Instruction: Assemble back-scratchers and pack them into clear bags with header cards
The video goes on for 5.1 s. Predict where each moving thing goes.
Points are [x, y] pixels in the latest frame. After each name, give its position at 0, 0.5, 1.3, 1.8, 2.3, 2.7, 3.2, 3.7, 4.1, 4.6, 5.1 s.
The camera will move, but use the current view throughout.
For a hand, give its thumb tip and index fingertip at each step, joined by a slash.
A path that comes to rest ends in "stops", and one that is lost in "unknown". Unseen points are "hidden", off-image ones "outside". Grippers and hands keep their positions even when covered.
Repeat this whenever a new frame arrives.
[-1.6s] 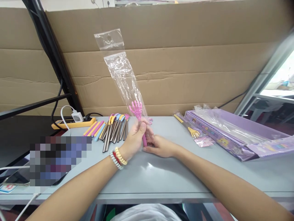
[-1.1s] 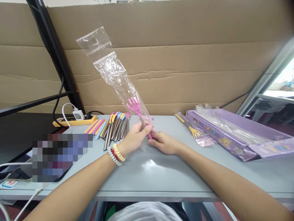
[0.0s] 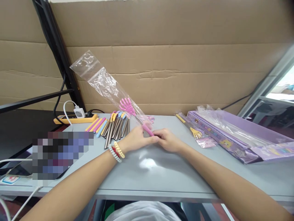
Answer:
pink back-scratcher: [139, 120] [137, 119] [135, 120] [135, 116] [136, 117] [136, 117] [134, 116] [136, 117] [137, 119] [140, 123] [140, 124]
clear plastic bag: [108, 90] [111, 95] [119, 101] [129, 107] [132, 111] [132, 111] [129, 109] [131, 111] [133, 113] [138, 122] [138, 122]
left hand: [159, 139]/[154, 134] [145, 116]/[147, 124] [138, 113]/[142, 121] [151, 121]/[149, 127] [149, 121]/[147, 131] [150, 122]/[148, 131] [153, 126]/[148, 129] [154, 127]/[149, 132] [152, 127]/[149, 133] [152, 126]/[151, 135] [149, 125]/[147, 129]
right hand: [151, 139]/[156, 144] [149, 138]/[156, 143] [149, 147]/[152, 145] [151, 142]/[157, 130] [153, 138]/[156, 131] [153, 137]/[157, 134] [153, 134]/[159, 133] [154, 136]/[159, 138] [154, 133]/[158, 139] [155, 133]/[162, 141] [156, 132]/[163, 139]

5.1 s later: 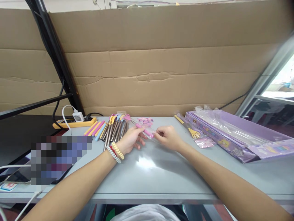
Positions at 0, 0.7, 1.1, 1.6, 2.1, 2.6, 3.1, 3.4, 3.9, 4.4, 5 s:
pink back-scratcher: [138, 126] [143, 133] [143, 133] [144, 133] [145, 133] stops
clear plastic bag: [136, 125] [142, 131] [142, 131] [143, 131] [144, 131] stops
left hand: [147, 127]/[145, 131] [146, 136]/[140, 128] [144, 137]/[142, 132] [149, 143]/[146, 140] [147, 145]/[146, 140] [148, 147]/[146, 142] stops
right hand: [154, 133]/[162, 140] [154, 144]/[160, 147] [154, 144]/[161, 146] [155, 144]/[160, 148] [155, 146]/[159, 148] [153, 145]/[153, 142] [154, 150]/[155, 149] [153, 153]/[153, 150] [162, 146]/[152, 149] [158, 151]/[154, 155] [158, 151]/[155, 155]

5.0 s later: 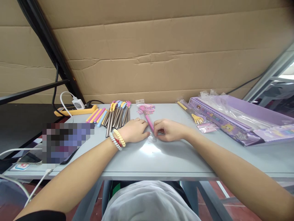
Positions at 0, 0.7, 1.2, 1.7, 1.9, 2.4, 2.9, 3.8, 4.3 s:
left hand: [150, 133]/[147, 129] [153, 129]/[149, 131] [150, 129]/[149, 131] [150, 128]/[147, 130] [149, 125]/[148, 125] [149, 128]/[146, 125] stops
right hand: [160, 136]/[156, 139] [156, 129]/[156, 131] [154, 131]/[154, 131] [155, 129]/[160, 133] [155, 128]/[160, 132] [155, 129]/[161, 132] [156, 129]/[152, 128] [156, 131]/[152, 132] [155, 132]/[151, 130]

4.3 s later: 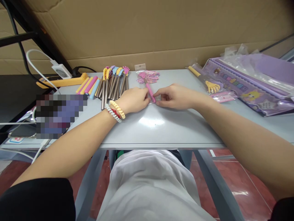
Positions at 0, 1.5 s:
right hand: [158, 103]/[153, 101] [157, 104]/[159, 107]

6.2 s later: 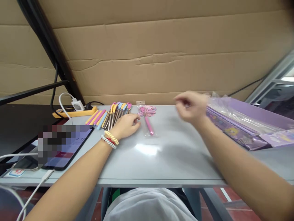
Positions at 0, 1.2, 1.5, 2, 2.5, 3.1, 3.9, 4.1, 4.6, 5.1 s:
pink back-scratcher: [147, 122] [147, 117] [148, 119] [145, 111] [132, 102] [145, 97] [146, 99] [147, 102] [152, 107] [151, 109]
clear plastic bag: [147, 120] [146, 115] [148, 116] [144, 107] [129, 97] [147, 91] [149, 94] [151, 96] [156, 104] [156, 106]
pink header card: hidden hidden hidden hidden hidden [154, 117] [154, 125] [156, 125] [159, 127] [162, 128]
left hand: [140, 123]/[140, 122] [152, 124]/[145, 119] [151, 127]/[141, 115] [152, 127]/[152, 119] [146, 117]/[143, 117] [138, 117]/[140, 118] [137, 116]/[139, 117] [138, 116]/[139, 118] [140, 120]/[141, 121] [140, 120]/[141, 122]
right hand: [167, 109]/[166, 107] [152, 123]/[159, 125] [149, 128]/[156, 130] [151, 126]/[156, 131] [151, 120]/[151, 118] [148, 125]/[150, 117] [154, 123]/[157, 123] [155, 130]/[154, 124] [156, 130]/[165, 129] [158, 129]/[166, 131]

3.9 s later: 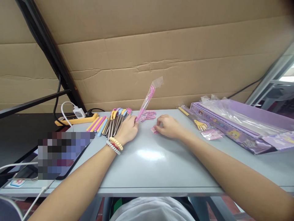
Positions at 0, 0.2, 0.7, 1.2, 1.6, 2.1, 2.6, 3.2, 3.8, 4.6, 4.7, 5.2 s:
pink back-scratcher: [145, 104] [146, 106] [151, 112] [151, 113] [151, 115] [155, 119] [151, 116] [151, 117] [151, 120] [153, 125] stops
clear plastic bag: [148, 99] [150, 101] [155, 108] [155, 110] [155, 112] [158, 116] [155, 114] [155, 115] [155, 119] [157, 124] stops
pink header card: [154, 130] [156, 130] [159, 131] [162, 133] [175, 107] [178, 107] [182, 106] [176, 107] [174, 113] [173, 117] [175, 118] [175, 118]
left hand: [137, 121]/[139, 122] [138, 121]/[139, 122] [140, 125]/[141, 126] [140, 125]/[141, 127] [140, 126]/[141, 128] [141, 128]/[142, 130] [136, 123]/[137, 123] [136, 122]/[137, 123] [136, 123]/[137, 125] [139, 128]/[139, 130] stops
right hand: [154, 128]/[157, 127] [155, 135]/[154, 128] [156, 135]/[166, 133] [158, 134]/[166, 135] [173, 109]/[177, 113] [177, 109]/[181, 112] [180, 107]/[186, 104] [175, 106]/[181, 107] [174, 113]/[175, 111] [172, 114]/[174, 115] [172, 111]/[174, 116] [174, 119]/[172, 118]

